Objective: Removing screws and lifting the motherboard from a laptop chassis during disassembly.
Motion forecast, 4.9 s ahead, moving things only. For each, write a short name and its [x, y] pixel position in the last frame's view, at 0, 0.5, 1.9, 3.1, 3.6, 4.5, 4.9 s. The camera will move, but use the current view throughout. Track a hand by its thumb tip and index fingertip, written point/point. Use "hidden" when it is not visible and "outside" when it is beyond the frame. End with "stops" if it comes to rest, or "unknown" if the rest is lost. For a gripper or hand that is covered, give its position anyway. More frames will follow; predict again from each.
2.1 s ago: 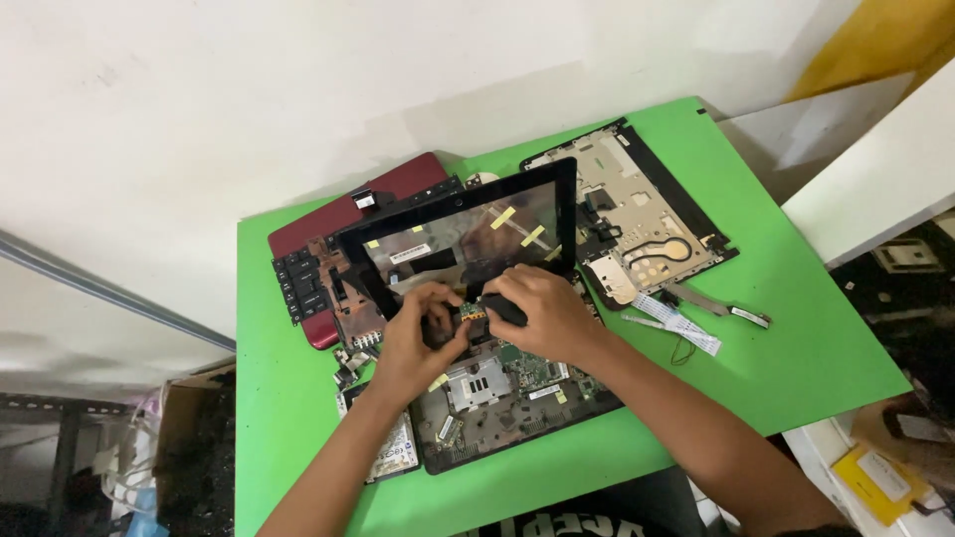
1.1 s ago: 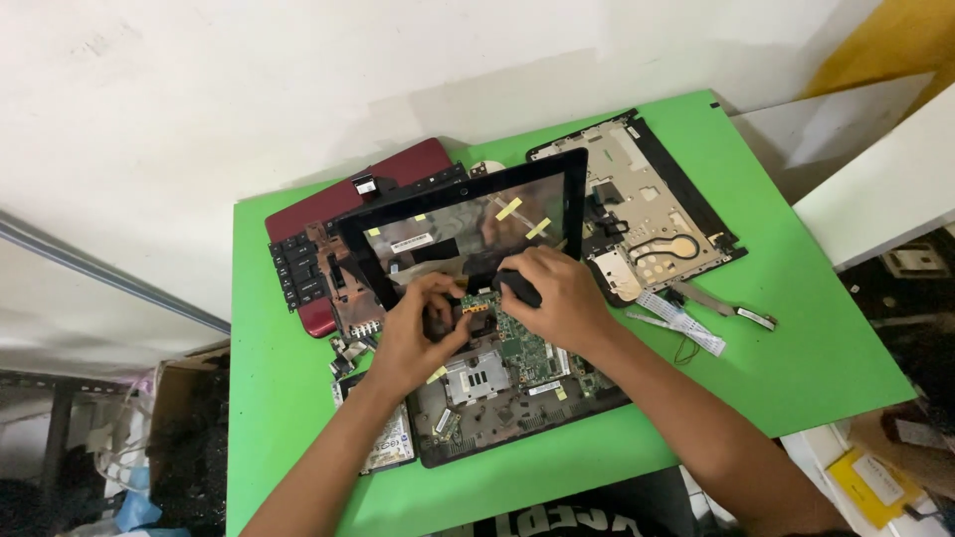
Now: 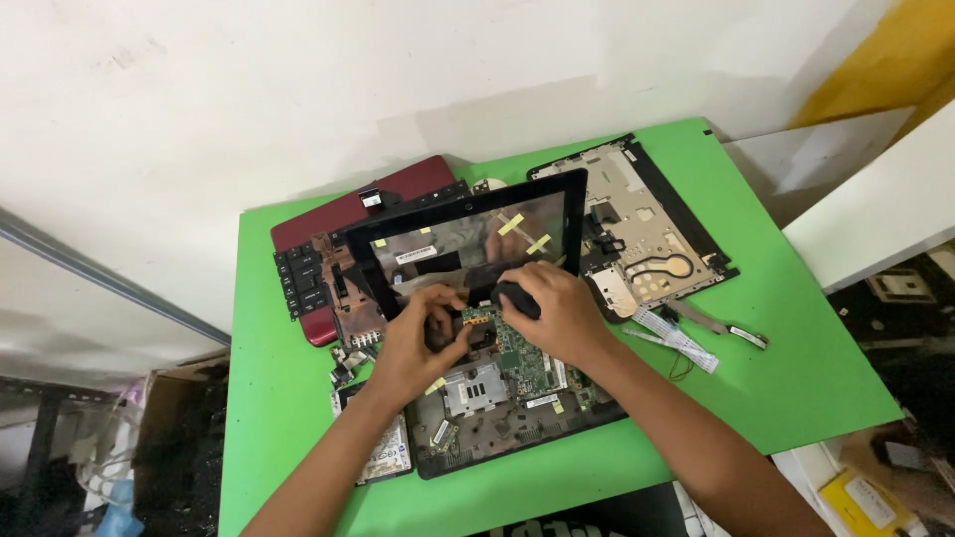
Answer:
black-handled screwdriver: [519, 300] [510, 313] [503, 319] [519, 301] [520, 302] [514, 318] [512, 319]
right hand: [499, 295]/[499, 278] [492, 310]/[486, 292] [489, 318]/[484, 304] [497, 301]/[503, 280] [497, 300]/[500, 283] [500, 313]/[499, 305] [491, 319]/[494, 303]

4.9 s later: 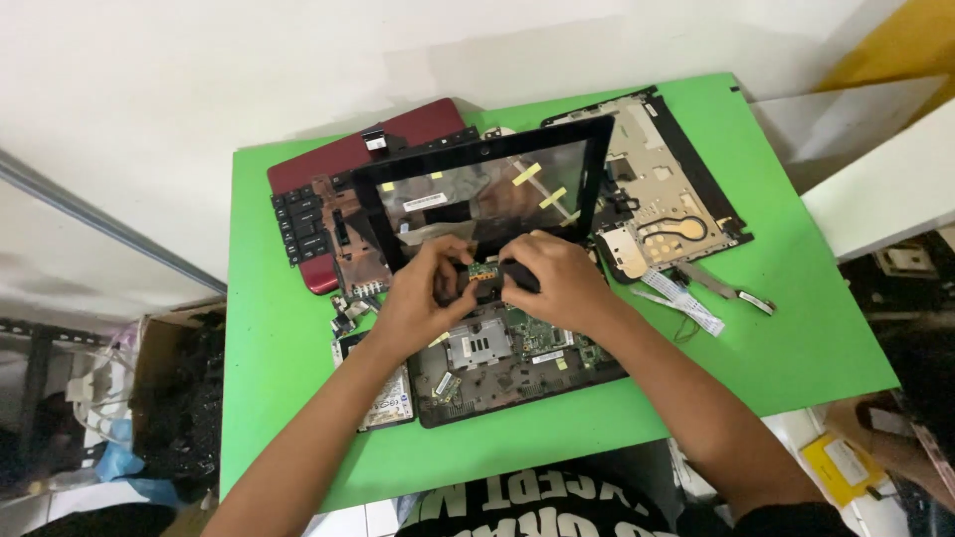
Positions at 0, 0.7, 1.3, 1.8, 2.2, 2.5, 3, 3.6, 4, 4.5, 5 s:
black-handled screwdriver: [521, 276] [521, 278] [515, 288] [509, 293] [520, 276] [527, 269] [526, 271] [515, 290] [530, 271] stops
right hand: [499, 275]/[502, 259] [506, 276]/[506, 265] [497, 286]/[496, 275] [490, 293]/[492, 282] [499, 275]/[503, 263] [509, 264]/[511, 252] [511, 268]/[515, 256] [501, 289]/[506, 280] [515, 269]/[519, 258] [518, 276]/[521, 264] [520, 278]/[524, 266]

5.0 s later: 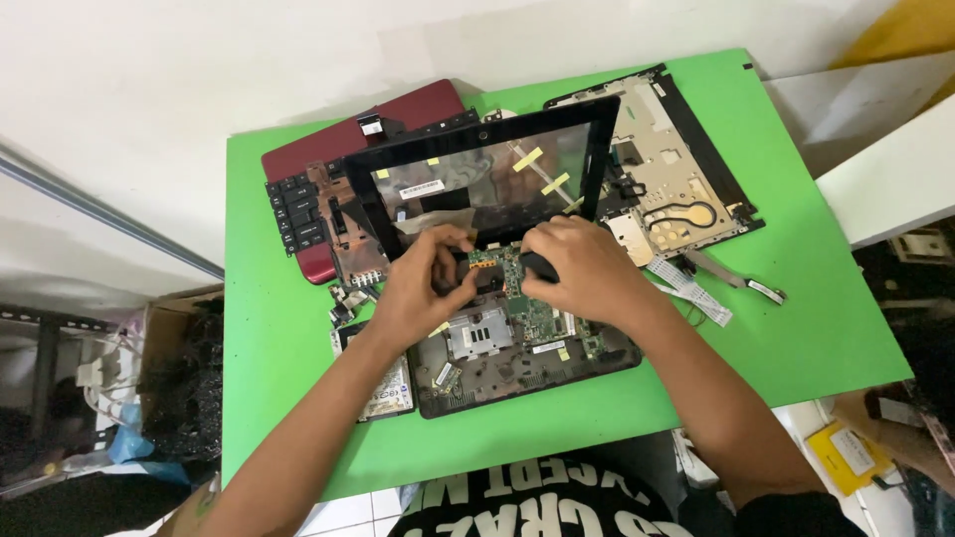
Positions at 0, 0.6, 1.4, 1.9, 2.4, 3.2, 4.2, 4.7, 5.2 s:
black-handled screwdriver: [539, 267] [542, 279] [539, 286] [530, 298] [534, 290] [536, 282] [531, 292] [537, 295] [536, 300]
green laptop motherboard: [525, 303] [506, 307] [509, 315] [506, 318] [508, 314] [506, 314] stops
left hand: [475, 275]/[463, 237] [476, 276]/[492, 268] [481, 288]/[485, 286] [476, 289]/[491, 286] [477, 289]/[482, 284] [479, 289]/[476, 286] [477, 289]/[479, 283] [473, 288]/[483, 286] [475, 283]/[488, 286]
right hand: [523, 270]/[527, 256] [528, 285]/[520, 264] [525, 288]/[512, 271] [510, 303]/[499, 280] [517, 296]/[509, 279] [519, 287]/[510, 270] [513, 293]/[502, 278] [522, 300]/[512, 283] [521, 309]/[513, 295]

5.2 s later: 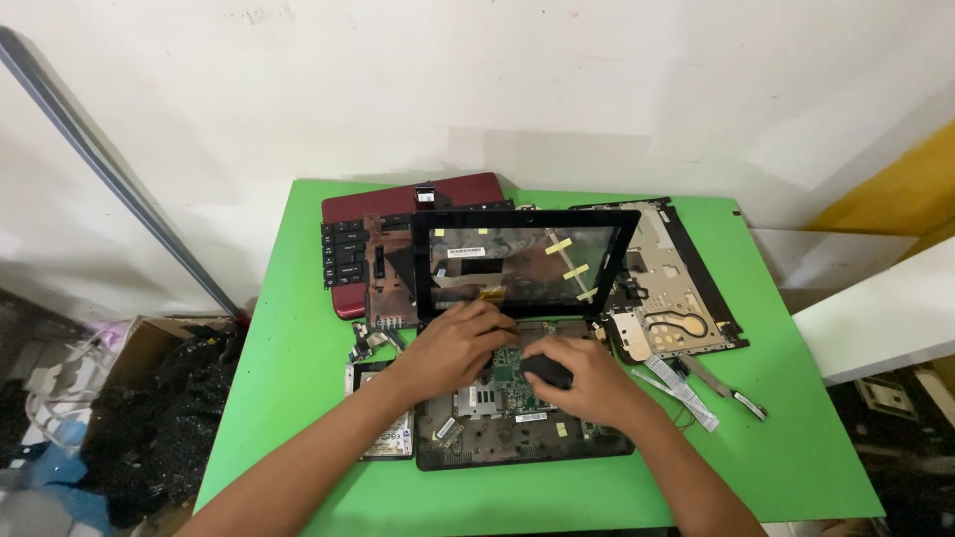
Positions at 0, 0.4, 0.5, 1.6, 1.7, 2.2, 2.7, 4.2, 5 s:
black-handled screwdriver: [546, 370] [548, 364] [544, 370] [544, 371] [546, 363] [540, 380] [540, 372] [557, 365] [565, 347]
left hand: [494, 343]/[506, 347] [510, 354]/[512, 351] [512, 354]/[512, 351] [511, 352]/[511, 348] [511, 354]/[512, 347] [511, 353]/[512, 347] [512, 352]/[511, 348] [513, 359]/[518, 353] [523, 414]/[521, 346]
right hand: [532, 375]/[526, 362] [534, 369]/[528, 350] [531, 379]/[524, 360] [533, 370]/[521, 360] [537, 359]/[523, 343] [524, 379]/[515, 363] [529, 371]/[516, 352] [547, 370]/[537, 352] [545, 351]/[550, 333]

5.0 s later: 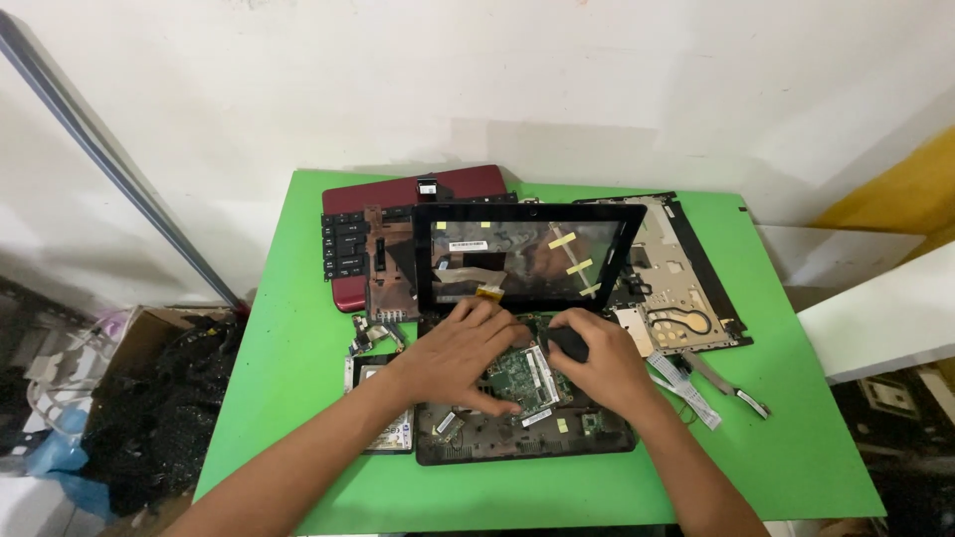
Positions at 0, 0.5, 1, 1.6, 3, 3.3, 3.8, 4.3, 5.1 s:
black-handled screwdriver: [567, 343] [581, 332] [584, 334] [580, 351] [587, 341] [598, 326] [603, 316] [593, 323] [578, 327]
green laptop motherboard: [516, 373] [523, 363] [525, 327] [525, 348] [523, 360] [524, 358] [520, 340] [520, 338] [515, 331]
left hand: [523, 411]/[522, 342] [529, 391]/[514, 342] [509, 335]/[500, 320] [533, 364]/[548, 351] [528, 373]/[541, 349] [528, 374]/[542, 350] [517, 352]/[534, 333] [515, 347]/[531, 329] [494, 324]/[491, 297]
right hand: [546, 347]/[552, 329] [562, 326]/[562, 315] [563, 323]/[564, 309] [560, 337]/[556, 323] [570, 326]/[563, 314] [584, 312]/[579, 301] [586, 308]/[587, 294] [582, 321]/[570, 299] [567, 322]/[561, 299]

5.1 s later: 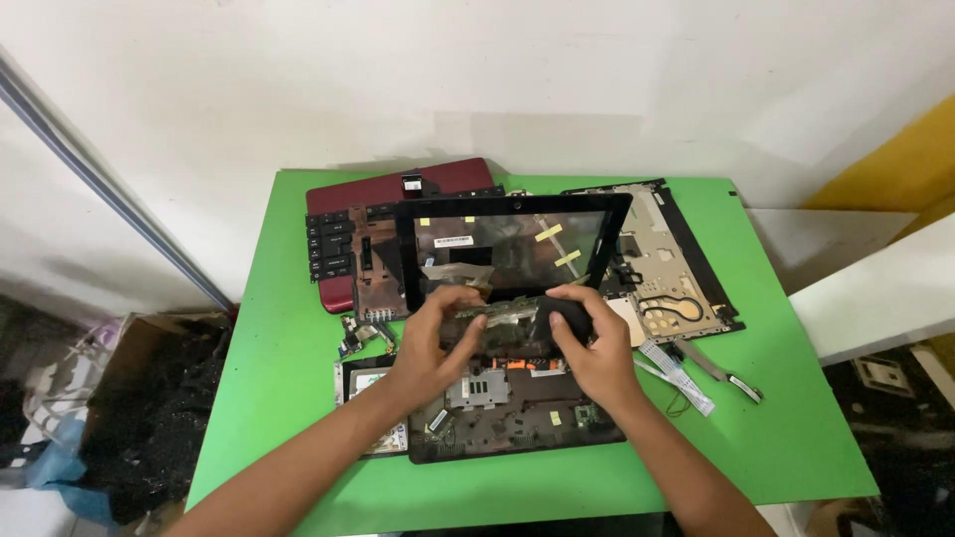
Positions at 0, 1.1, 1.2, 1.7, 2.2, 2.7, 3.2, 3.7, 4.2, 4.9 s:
black-handled screwdriver: [567, 319] [527, 365] [530, 362] [525, 366] [524, 366] [523, 366] [514, 373] [549, 342] [554, 337] [544, 350]
left hand: [482, 319]/[478, 292] [496, 329]/[504, 303] [497, 325]/[508, 301] [502, 329]/[514, 311] [503, 325]/[515, 308] [503, 325]/[515, 307] [502, 325]/[514, 307] [498, 319]/[509, 302] [490, 311]/[498, 295] [490, 308]/[497, 290]
right hand: [556, 314]/[550, 292] [516, 361]/[508, 347] [515, 357]/[510, 344] [507, 359]/[503, 340] [507, 359]/[503, 339] [507, 361]/[505, 341] [501, 369]/[493, 349] [528, 333]/[525, 315] [532, 330]/[531, 315] [531, 353]/[526, 333]

